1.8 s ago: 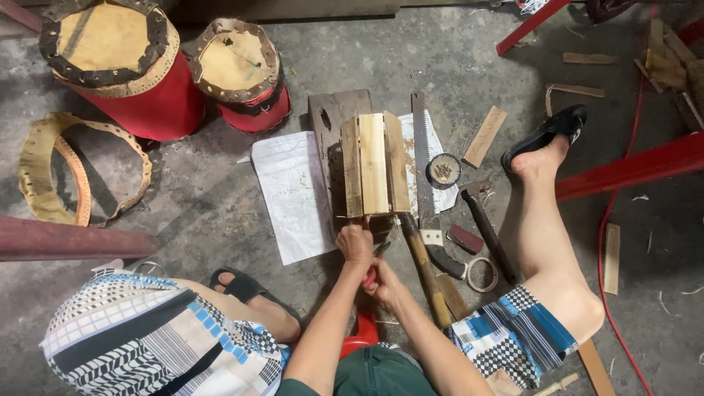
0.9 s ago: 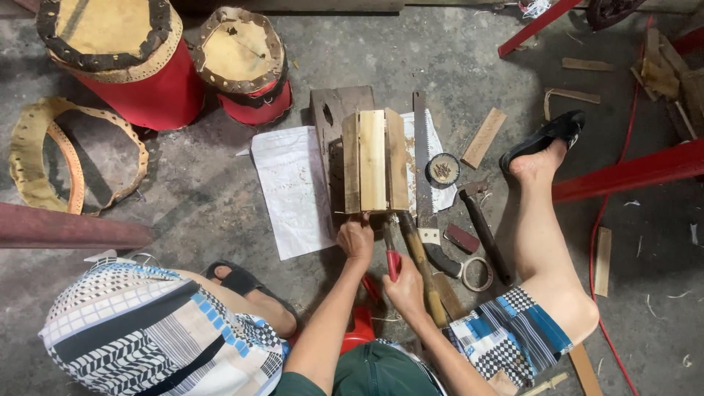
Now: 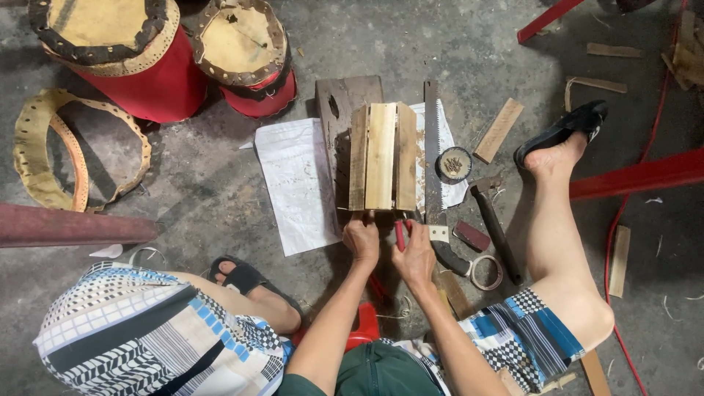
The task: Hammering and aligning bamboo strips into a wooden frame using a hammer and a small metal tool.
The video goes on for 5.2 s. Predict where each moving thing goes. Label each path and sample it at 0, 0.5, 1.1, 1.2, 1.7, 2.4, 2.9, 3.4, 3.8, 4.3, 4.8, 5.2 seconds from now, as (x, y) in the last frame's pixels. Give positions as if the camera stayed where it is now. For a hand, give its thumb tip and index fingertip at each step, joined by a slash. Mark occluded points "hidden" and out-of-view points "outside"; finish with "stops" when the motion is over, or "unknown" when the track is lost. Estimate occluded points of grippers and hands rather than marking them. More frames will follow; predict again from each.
red-handled pliers: (400, 229) (393, 233) (398, 231) (399, 231) (394, 230) (387, 225) (392, 226) (401, 228) (404, 225) stops
left hand: (368, 215)/(367, 214) (367, 217)/(366, 215) (367, 220)/(366, 215) (366, 219)/(366, 216) (366, 222)/(366, 221) (367, 224)/(367, 223) (367, 224)/(367, 228) (361, 222)/(362, 225) (359, 220)/(361, 228) (363, 223)/(364, 229) (363, 217)/(366, 222) (365, 221)/(368, 229)
right hand: (396, 246)/(408, 222) (394, 249)/(401, 223) (399, 247)/(403, 220) (399, 249)/(406, 222) (383, 242)/(391, 221) (377, 235)/(382, 228) (383, 238)/(387, 226) (396, 244)/(398, 223) (401, 237)/(404, 219) stops

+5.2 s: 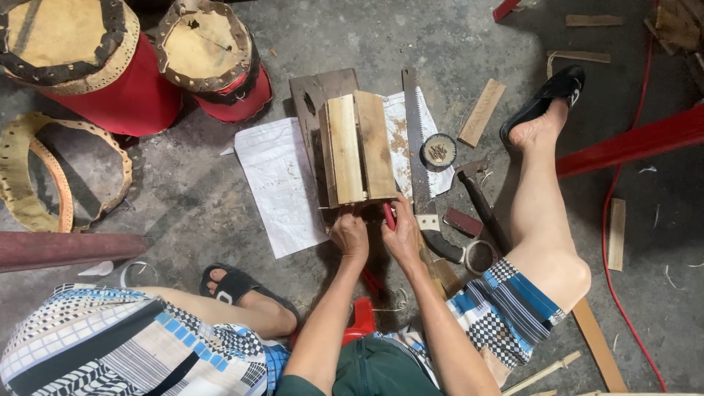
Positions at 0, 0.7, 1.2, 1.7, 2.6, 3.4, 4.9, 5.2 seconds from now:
red-handled pliers: (389, 215) (388, 213) (383, 224) stops
right hand: (387, 225)/(387, 205) (387, 223)/(387, 208) (385, 231)/(388, 211) (382, 235)/(386, 216) (390, 240)/(396, 215) stops

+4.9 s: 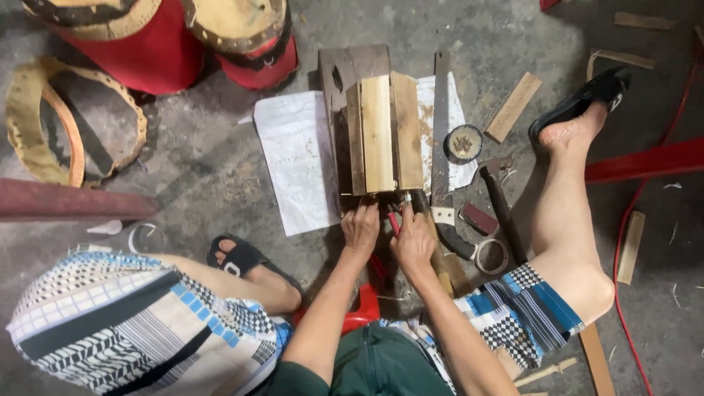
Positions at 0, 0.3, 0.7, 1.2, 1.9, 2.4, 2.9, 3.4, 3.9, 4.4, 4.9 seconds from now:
red-handled pliers: (394, 219) (395, 219) (438, 239) (443, 181) (434, 190) (436, 180) (438, 181) (436, 188) (434, 187) (448, 210) (393, 218)
left hand: (372, 210)/(375, 206) (371, 210)/(374, 205) (372, 210)/(374, 201) (369, 213)/(372, 203) (371, 218)/(376, 200) (341, 215)/(347, 208) (329, 134)/(325, 138) (343, 126)/(342, 124) (369, 199)/(364, 204) (367, 203)/(366, 208) (369, 210)/(371, 194)
right hand: (399, 236)/(406, 211) (400, 235)/(406, 210) (421, 256)/(426, 248) (417, 182)/(427, 182) (435, 175)/(426, 181) (424, 171)/(427, 177) (422, 175)/(425, 180) (421, 177)/(424, 182) (419, 179)/(426, 183) (424, 219)/(437, 211) (391, 230)/(402, 205)

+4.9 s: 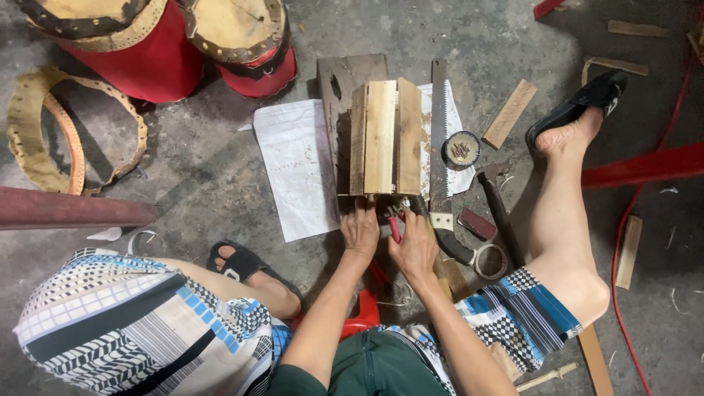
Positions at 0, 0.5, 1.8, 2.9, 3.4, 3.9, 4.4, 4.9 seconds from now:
red-handled pliers: (395, 223) (393, 220) (392, 219) (454, 209) (436, 184) (438, 180) (436, 177) (426, 222)
left hand: (371, 215)/(373, 200) (374, 212)/(377, 223) (367, 214)/(372, 206) (367, 209)/(350, 197) (361, 199)/(342, 177) (370, 193)/(356, 171) (368, 196)/(371, 185) (366, 196)/(366, 189)
right hand: (393, 236)/(404, 211) (394, 229)/(402, 207) (395, 222)/(403, 215) (432, 205)/(443, 205) (410, 193)/(426, 187) (414, 190)/(427, 176) (411, 187)/(423, 177) (417, 244)/(435, 217)

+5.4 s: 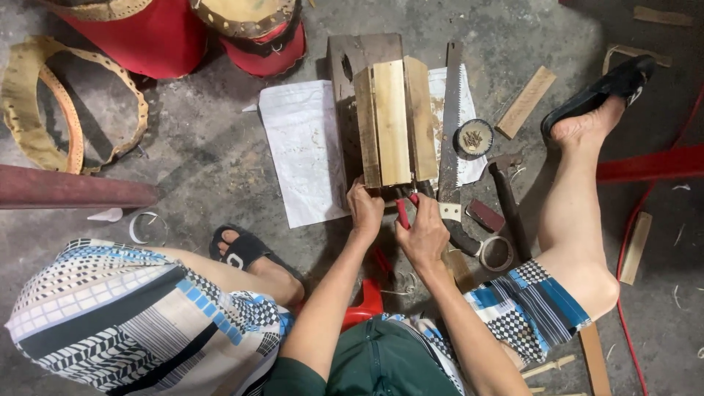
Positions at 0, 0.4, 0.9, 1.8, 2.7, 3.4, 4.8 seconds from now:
wooden slat drum frame: (395, 123) (398, 122) (398, 122) (399, 120) (413, 126) (408, 126) (379, 138)
red-handled pliers: (405, 206) (408, 204) (402, 207) (404, 210) (454, 224) (417, 211) (420, 225)
left hand: (374, 188)/(375, 180) (375, 192)/(372, 177) (376, 195)/(368, 175) (375, 195)/(365, 174) (375, 183)/(371, 159) (366, 181)/(374, 165) (328, 167)/(331, 157)
right hand: (401, 218)/(414, 197) (404, 209)/(417, 197) (404, 217)/(414, 205) (405, 224)/(416, 209) (431, 238)/(440, 234) (400, 230)/(424, 216) (489, 347)/(483, 340)

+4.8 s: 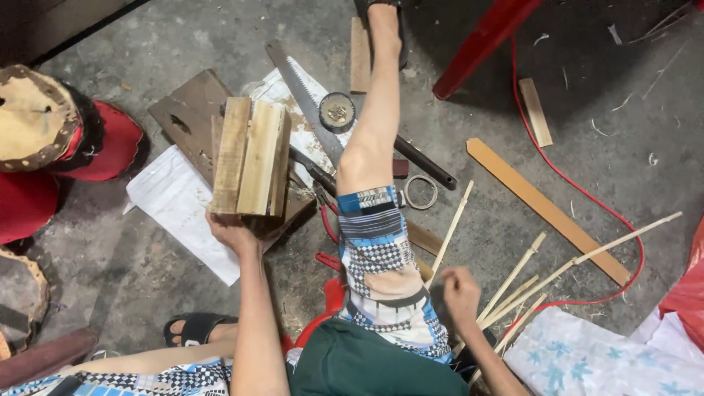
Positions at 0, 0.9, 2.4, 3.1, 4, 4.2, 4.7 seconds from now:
wooden slat drum frame: (251, 158) (246, 151) (267, 166) (268, 160) (242, 211) (238, 219) (235, 219)
left hand: (219, 210)/(218, 199) (217, 200)/(214, 190) (223, 200)/(223, 194) (218, 199)/(217, 190) (196, 178)/(199, 170) (189, 174)/(196, 166) (187, 206)/(201, 198)
right hand: (451, 277)/(442, 274) outside/(385, 1) (297, 145)/(305, 129) (306, 129)/(302, 120) (304, 142)/(297, 150) (306, 159)/(297, 162) (299, 164)/(289, 158)

